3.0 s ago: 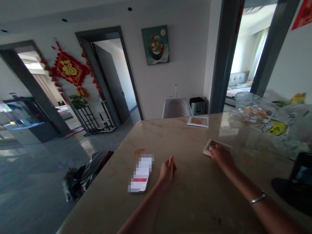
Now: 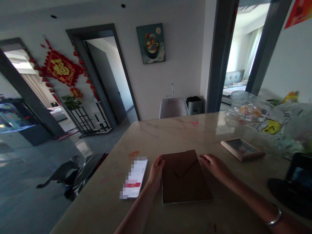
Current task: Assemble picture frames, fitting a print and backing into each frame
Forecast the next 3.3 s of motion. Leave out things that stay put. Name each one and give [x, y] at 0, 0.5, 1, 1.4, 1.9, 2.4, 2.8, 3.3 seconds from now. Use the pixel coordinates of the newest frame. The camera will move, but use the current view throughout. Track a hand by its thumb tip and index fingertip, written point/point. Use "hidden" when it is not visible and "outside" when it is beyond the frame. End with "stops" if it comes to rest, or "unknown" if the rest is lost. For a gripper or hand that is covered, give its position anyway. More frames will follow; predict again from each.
small wooden picture frame: [242, 149] [247, 150] [255, 151] stops
white picture frame: [185, 179] [185, 177] [187, 177] [186, 178] [185, 179] [185, 180] [187, 175] [187, 171]
brown backing board with stand: [185, 176] [185, 175] [187, 175] [187, 176] [185, 177] [185, 178] [187, 173] [187, 169]
left hand: [166, 161]/[165, 155] [165, 160]/[164, 154] [166, 161]/[167, 154] [166, 160]/[168, 154] [164, 158]/[168, 156] [163, 158]/[168, 158] [167, 161]/[173, 160] [167, 160]/[173, 158]

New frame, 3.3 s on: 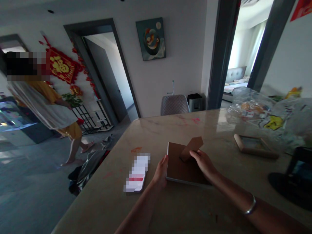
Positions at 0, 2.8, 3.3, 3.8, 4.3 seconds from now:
white picture frame: [189, 165] [182, 160] stops
brown backing board with stand: [189, 163] hidden [214, 148] [217, 149] [217, 149]
left hand: [169, 155]/[175, 153] [168, 160]/[167, 155] [168, 158]/[169, 154] [167, 154]/[172, 154] [168, 155]/[173, 156]

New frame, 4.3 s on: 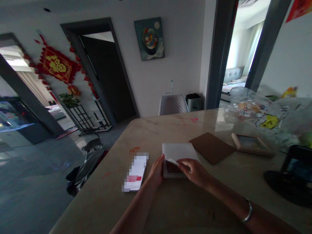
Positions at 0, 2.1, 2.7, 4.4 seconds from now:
sunflower print: [181, 155] [199, 141] [207, 146] [209, 146]
left hand: [166, 155]/[171, 155] [168, 161]/[165, 152] [166, 159]/[161, 152] [165, 158]/[165, 153]
right hand: [179, 167]/[175, 165] [210, 138]/[210, 141] [203, 147]/[201, 141] unknown

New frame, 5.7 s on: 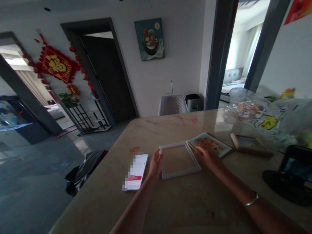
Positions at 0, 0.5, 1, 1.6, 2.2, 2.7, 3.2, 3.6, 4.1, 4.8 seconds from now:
clear plastic pane: [209, 146] [208, 145] [207, 144] [179, 158] stops

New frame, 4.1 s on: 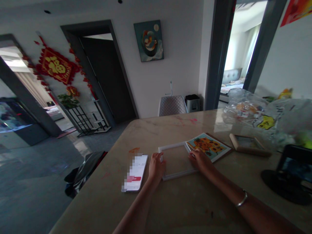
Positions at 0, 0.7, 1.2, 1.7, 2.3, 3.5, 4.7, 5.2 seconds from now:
sunflower print: [208, 146] [209, 146] [209, 146] [209, 144] [192, 136] [180, 159] [179, 158] [179, 156]
left hand: [163, 161]/[163, 153] [162, 161]/[163, 153] [162, 161]/[163, 154] [162, 161]/[163, 154] [163, 161]/[164, 154] [163, 161]/[164, 154] [170, 168]/[167, 156] [168, 172]/[168, 159]
right hand: [190, 156]/[189, 155] [198, 154]/[199, 146] [198, 152]/[199, 146] [201, 148]/[202, 151] [207, 141]/[204, 145] [194, 152]/[190, 152] [193, 158]/[190, 155] [194, 163]/[190, 155]

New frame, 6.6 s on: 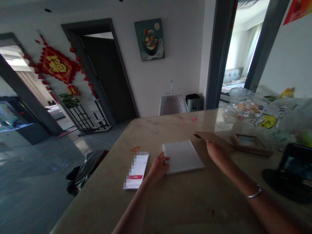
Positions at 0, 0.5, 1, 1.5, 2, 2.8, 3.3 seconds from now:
brown backing board with stand: [214, 140] [204, 134] [183, 153] [182, 155] [180, 157] [178, 156] [177, 156]
left hand: [166, 165]/[169, 159] [167, 161]/[168, 156] [167, 156]/[167, 152] [166, 158]/[166, 155] [162, 157]/[164, 158] [161, 156]/[163, 155] [162, 157]/[163, 156]
right hand: [210, 145]/[208, 146] [224, 137]/[220, 135] [201, 150]/[196, 150] [197, 153]/[195, 155] [196, 153]/[192, 154] [193, 155]/[191, 153] [191, 157]/[190, 151]

